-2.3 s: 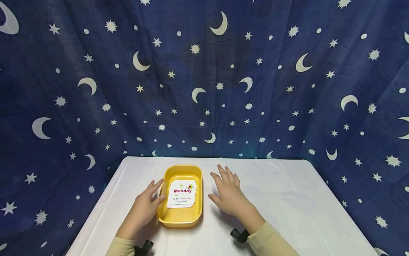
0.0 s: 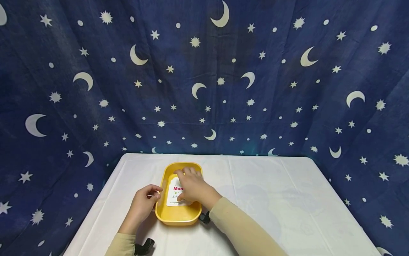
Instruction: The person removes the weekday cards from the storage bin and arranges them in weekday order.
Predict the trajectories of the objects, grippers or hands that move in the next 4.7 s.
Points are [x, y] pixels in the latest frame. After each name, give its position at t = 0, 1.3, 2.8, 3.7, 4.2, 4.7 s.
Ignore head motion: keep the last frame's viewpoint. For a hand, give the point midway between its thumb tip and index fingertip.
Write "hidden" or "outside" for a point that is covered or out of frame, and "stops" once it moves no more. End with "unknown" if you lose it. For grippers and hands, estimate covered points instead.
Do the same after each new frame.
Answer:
right hand: [176, 187] [178, 194] [178, 193] [181, 183] [184, 184] [185, 182]

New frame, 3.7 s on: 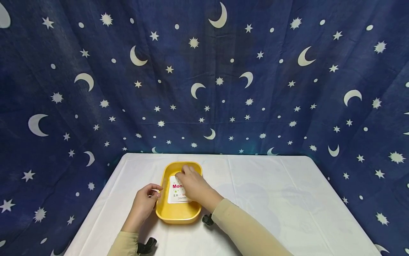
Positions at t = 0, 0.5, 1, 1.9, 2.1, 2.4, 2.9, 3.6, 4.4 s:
white Monday flashcard: [179, 189] [180, 189] [182, 189] [186, 185] [188, 184] [192, 183] [201, 180] [214, 182] [218, 185]
right hand: [181, 182] [184, 183] [185, 181] [191, 175] [193, 175] [197, 174] [206, 171] [218, 173] [221, 176]

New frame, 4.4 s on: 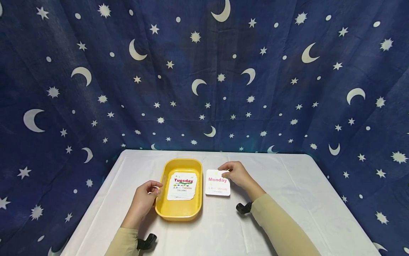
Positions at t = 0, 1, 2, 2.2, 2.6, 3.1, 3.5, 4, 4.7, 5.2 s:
right hand: [222, 173] [219, 172] [219, 171] [219, 171] [220, 171] [221, 168] [221, 163] [213, 161] [198, 166] [189, 173]

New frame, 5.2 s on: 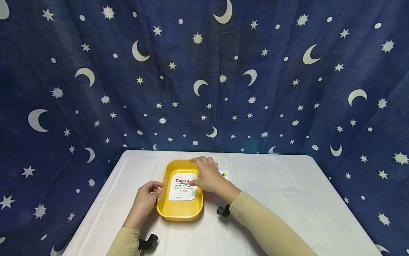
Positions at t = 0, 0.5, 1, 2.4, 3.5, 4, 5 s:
right hand: [190, 173] [183, 178] [179, 180] [183, 188] [183, 188] [182, 187] [186, 181]

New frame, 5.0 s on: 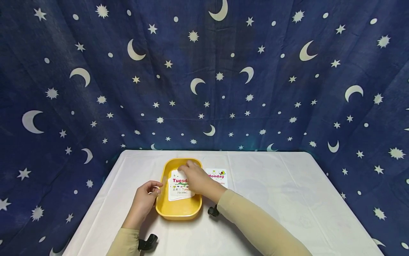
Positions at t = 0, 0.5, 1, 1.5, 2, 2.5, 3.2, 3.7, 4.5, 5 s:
white Tuesday flashcard: [181, 185] [182, 186] [181, 187] [181, 186] [186, 182] [198, 180] [214, 179] [227, 177] [240, 177] [240, 178]
right hand: [185, 180] [186, 177] [186, 179] [186, 176] [193, 172] [205, 170] [222, 170] [234, 169] [246, 169] [245, 170]

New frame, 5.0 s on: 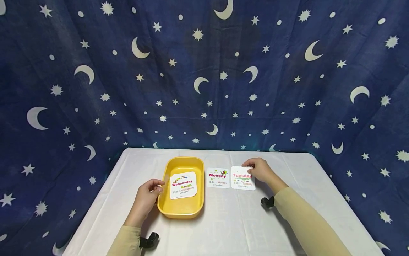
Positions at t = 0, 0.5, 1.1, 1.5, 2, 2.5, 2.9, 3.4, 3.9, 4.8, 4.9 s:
right hand: [248, 171] [246, 172] [247, 173] [247, 172] [247, 170] [244, 166] [238, 166] [230, 167] [215, 166] [190, 172] [188, 174]

